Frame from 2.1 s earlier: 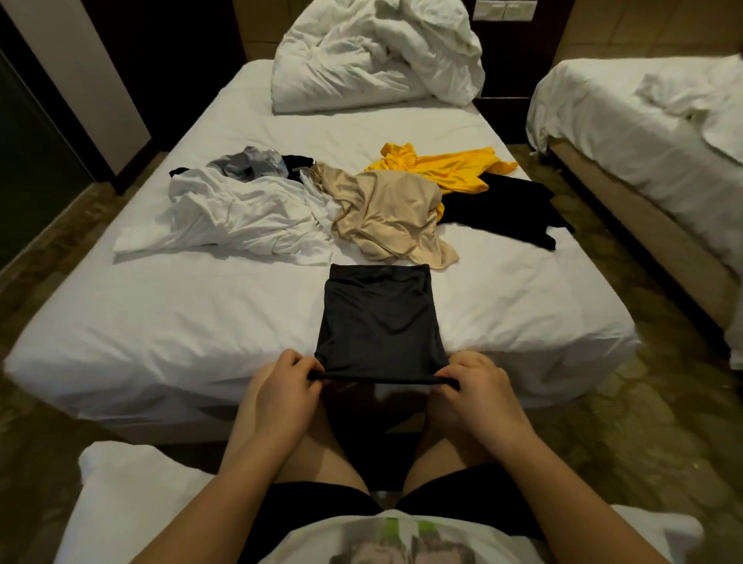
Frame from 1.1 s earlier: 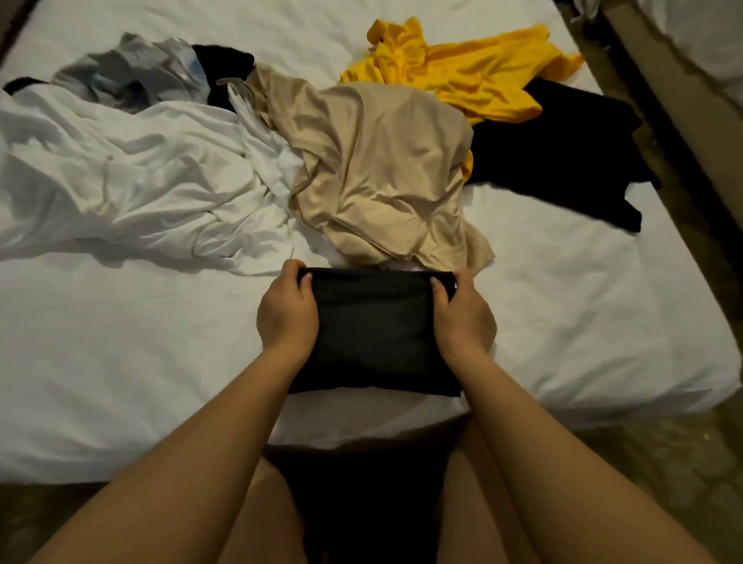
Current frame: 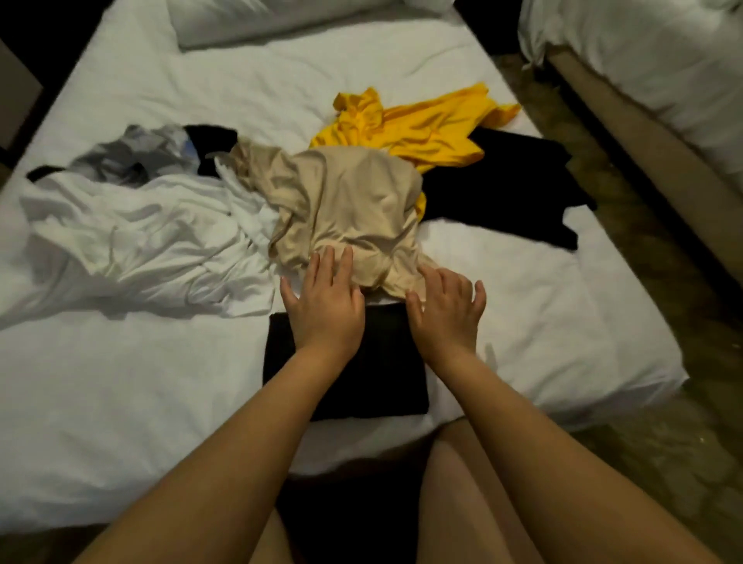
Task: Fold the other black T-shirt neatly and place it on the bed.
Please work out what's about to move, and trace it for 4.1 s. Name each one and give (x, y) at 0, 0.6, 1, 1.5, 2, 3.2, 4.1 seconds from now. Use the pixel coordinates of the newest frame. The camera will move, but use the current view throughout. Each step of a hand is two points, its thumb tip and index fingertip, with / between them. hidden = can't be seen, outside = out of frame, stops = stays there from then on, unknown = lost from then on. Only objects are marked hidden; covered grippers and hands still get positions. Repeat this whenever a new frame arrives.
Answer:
black T-shirt with smiley face: (509, 186) (501, 186) (514, 172) (575, 204) (545, 257) outside (193, 342)
left hand: (352, 281)/(343, 242) (441, 225)/(431, 204) (484, 241)/(472, 203) (589, 171)/(593, 155) (572, 192)/(578, 172) unknown
right hand: (412, 292)/(421, 277) (543, 236)/(543, 227) (524, 198)/(516, 200) (663, 197)/(642, 178) (637, 256)/(574, 253) unknown

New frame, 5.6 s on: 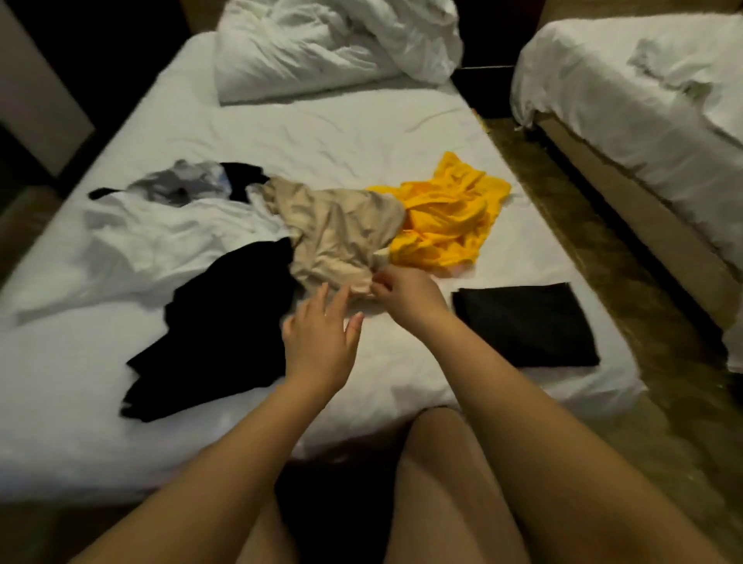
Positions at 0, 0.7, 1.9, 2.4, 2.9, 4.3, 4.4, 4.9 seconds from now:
black T-shirt with smiley face: (218, 329) (210, 329) (329, 294) (313, 323) (271, 313) (295, 308) (302, 318) (252, 234)
left hand: (359, 310)/(345, 285) (260, 369)/(274, 327) (164, 171)/(139, 160) (286, 181)/(316, 170) outside outside outside/(291, 5) unknown
right hand: (370, 282)/(371, 281) (299, 364)/(305, 326) outside outside (337, 216)/(332, 232) unknown

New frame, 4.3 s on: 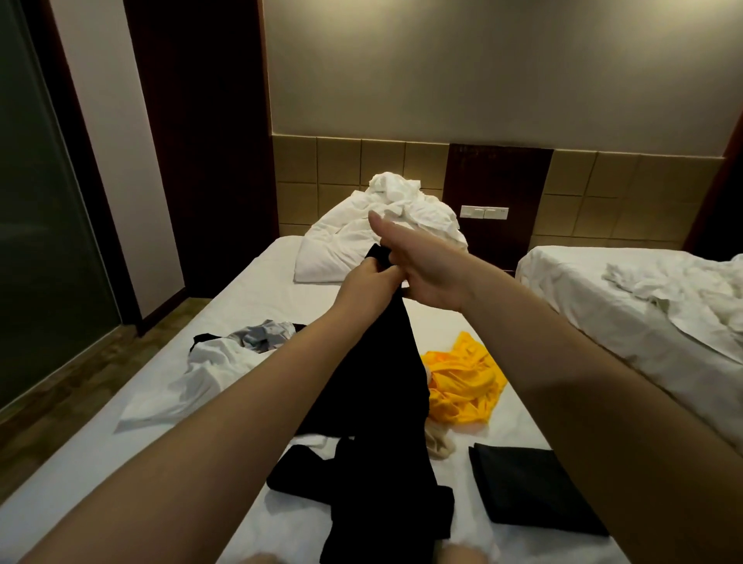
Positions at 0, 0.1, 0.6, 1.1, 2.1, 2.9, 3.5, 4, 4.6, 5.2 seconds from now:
black T-shirt with smiley face: (377, 413) (377, 422) (371, 367) (401, 338) (407, 353) (416, 368) (442, 259) (395, 280) (395, 479) (376, 466)
left hand: (404, 267)/(403, 275) (392, 274)/(395, 282) (408, 179)/(426, 188) (355, 237)/(376, 232) (303, 193)/(331, 197) (332, 238)/(324, 239) (308, 33)/(322, 44) (262, 69)/(279, 80) (386, 286)/(397, 291) (392, 281)/(388, 306)
right hand: (358, 210)/(371, 226) (364, 223)/(374, 237) (401, 199)/(393, 192) (459, 78)/(463, 98) (519, 134)/(513, 150) (539, 173)/(533, 175) (581, 14)/(582, 26) (546, 79)/(546, 102) (403, 294)/(394, 280) (389, 307)/(360, 293)

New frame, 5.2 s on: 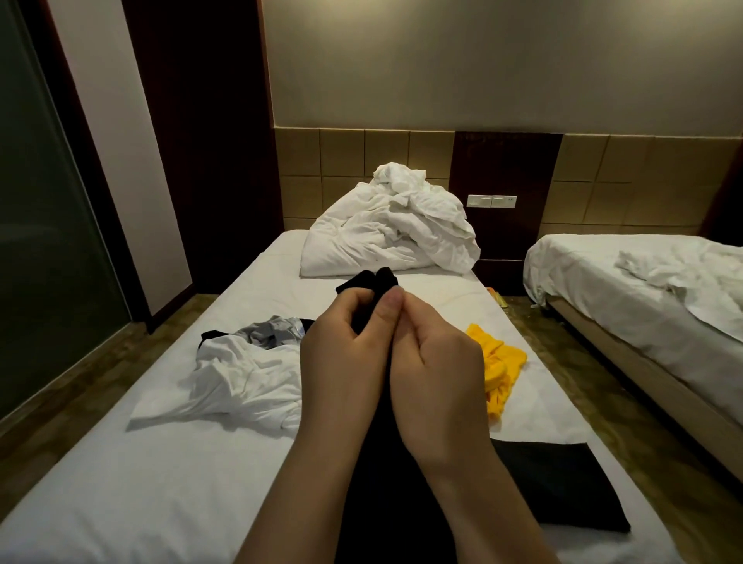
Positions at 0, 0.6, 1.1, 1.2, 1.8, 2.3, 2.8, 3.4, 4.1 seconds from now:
black T-shirt with smiley face: (391, 477) (381, 420) (388, 179) (388, 159) (443, 175) (473, 222) (511, 240) (547, 276) (503, 335)
left hand: (404, 278)/(400, 304) (372, 292)/(395, 279) (409, 17)/(430, 13) outside (426, 43)/outside (431, 118)/(443, 125) (467, 206)/(466, 220) (409, 198)/(412, 217) (401, 218)/(399, 234)
right hand: (401, 306)/(370, 290) (410, 299)/(410, 262) outside outside outside outside outside (627, 68)/(615, 64) (592, 149)/(574, 129)

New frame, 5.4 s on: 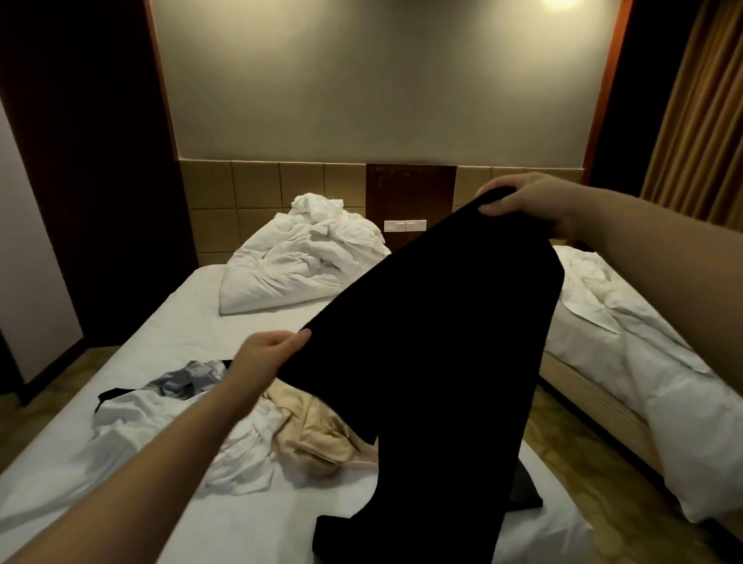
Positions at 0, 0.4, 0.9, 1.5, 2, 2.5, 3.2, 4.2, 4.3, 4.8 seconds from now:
black T-shirt with smiley face: (447, 372) (417, 374) (365, 300) (336, 353) (299, 381) (316, 406) (317, 274) (317, 556) outside outside
left hand: (315, 328)/(310, 354) (269, 301)/(248, 315) (212, 168)/(219, 164) (189, 216)/(197, 227) (140, 221)/(146, 233) (172, 307)/(174, 283) (218, 149)/(213, 160) outside outside outside
right hand: (480, 213)/(470, 204) (468, 219)/(455, 204) (449, 112)/(441, 108) (404, 183)/(400, 170) (385, 251)/(355, 222) (409, 254)/(384, 238) (351, 148)/(357, 118) outside/(390, 540) outside outside

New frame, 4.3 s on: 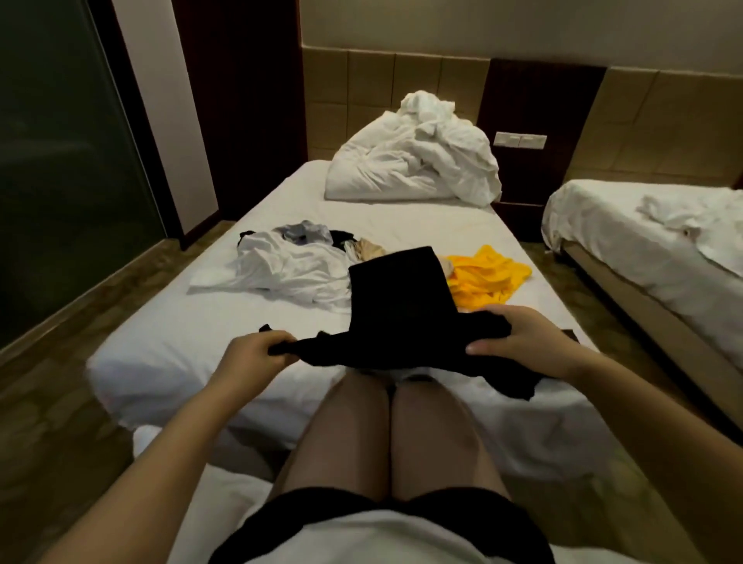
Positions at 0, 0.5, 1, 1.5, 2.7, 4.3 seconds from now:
black T-shirt with smiley face: (404, 320) (396, 377) (396, 385) (397, 378) (400, 387) (401, 359)
left hand: (296, 351)/(298, 345) (264, 427)/(276, 425) (257, 424)/(272, 417) (258, 409)/(270, 408) (361, 519)/(378, 458) (347, 396)/(352, 412)
right hand: (466, 348)/(465, 327) (456, 500)/(449, 488) (428, 503)/(421, 491) (336, 485)/(329, 448) (388, 501)/(380, 464) (473, 467)/(460, 449)

